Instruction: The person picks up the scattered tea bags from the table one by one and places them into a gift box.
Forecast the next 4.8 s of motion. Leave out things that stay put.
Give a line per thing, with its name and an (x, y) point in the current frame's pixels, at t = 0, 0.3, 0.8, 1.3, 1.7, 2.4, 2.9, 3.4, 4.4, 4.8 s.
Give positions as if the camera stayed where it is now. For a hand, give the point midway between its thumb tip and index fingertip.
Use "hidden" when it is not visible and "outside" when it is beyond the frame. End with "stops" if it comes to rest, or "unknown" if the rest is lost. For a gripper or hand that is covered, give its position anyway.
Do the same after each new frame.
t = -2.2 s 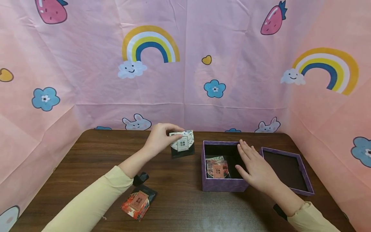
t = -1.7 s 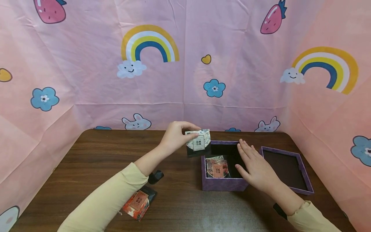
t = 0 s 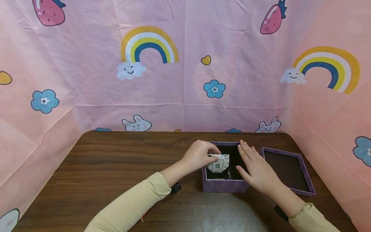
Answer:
red and black tea bag: (137, 213) (137, 213) (137, 213) (137, 213) (137, 213) (137, 213) (137, 213) (137, 213) (133, 207) (133, 202)
left hand: (214, 157) (213, 157) (212, 157) (210, 157) (198, 157) (167, 158) (149, 168) (144, 182) (139, 196) (137, 194)

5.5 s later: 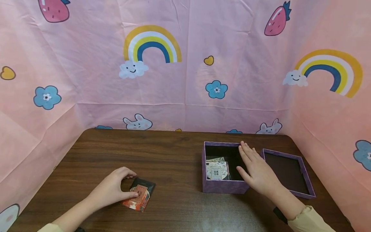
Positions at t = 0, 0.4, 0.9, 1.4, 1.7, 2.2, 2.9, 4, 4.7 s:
red and black tea bag: (139, 195) (140, 194) (147, 191) (146, 183) (147, 174) (153, 161) (189, 142) (219, 160) (217, 170)
left hand: (133, 186) (133, 191) (139, 189) (135, 175) (137, 166) (146, 149) (186, 127) (221, 149) (222, 160)

